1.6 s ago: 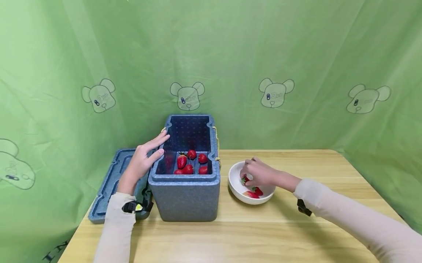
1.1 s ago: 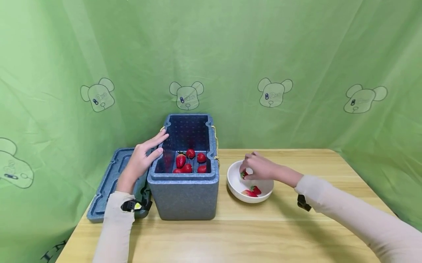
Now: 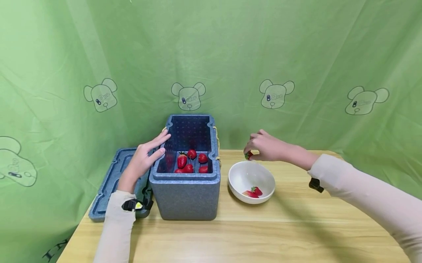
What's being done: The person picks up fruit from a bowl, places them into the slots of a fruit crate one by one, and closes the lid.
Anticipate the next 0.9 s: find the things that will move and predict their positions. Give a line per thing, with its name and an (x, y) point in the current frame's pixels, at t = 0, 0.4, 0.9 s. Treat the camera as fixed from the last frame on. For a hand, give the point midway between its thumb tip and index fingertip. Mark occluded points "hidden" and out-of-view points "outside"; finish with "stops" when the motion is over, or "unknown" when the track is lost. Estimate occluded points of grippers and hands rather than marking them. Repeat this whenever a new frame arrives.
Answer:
small red strawberry: (249, 155) (249, 147) (243, 135)
right hand: (258, 158) (258, 150) (253, 137)

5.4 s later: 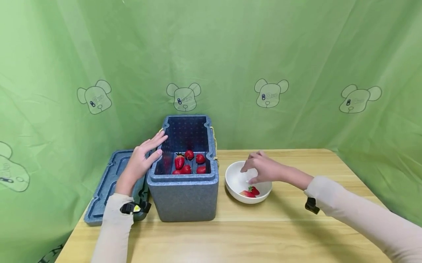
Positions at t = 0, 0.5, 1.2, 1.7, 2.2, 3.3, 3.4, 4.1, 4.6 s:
small red strawberry: (254, 191) (254, 191) (251, 185) (249, 184) (249, 174) (242, 142) (242, 140) (222, 130) (201, 134)
right hand: (255, 177) (259, 187) (258, 185) (256, 185) (257, 175) (250, 144) (249, 142) (231, 132) (209, 137)

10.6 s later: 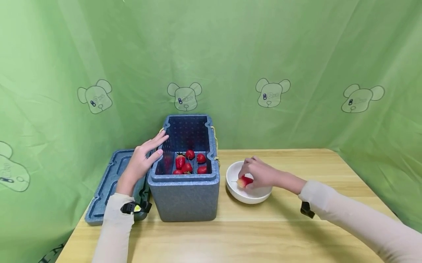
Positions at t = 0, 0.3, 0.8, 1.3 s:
red and yellow fruit with a stem: (245, 183) (244, 174) (245, 162) (239, 138)
right hand: (253, 182) (252, 174) (253, 162) (248, 139)

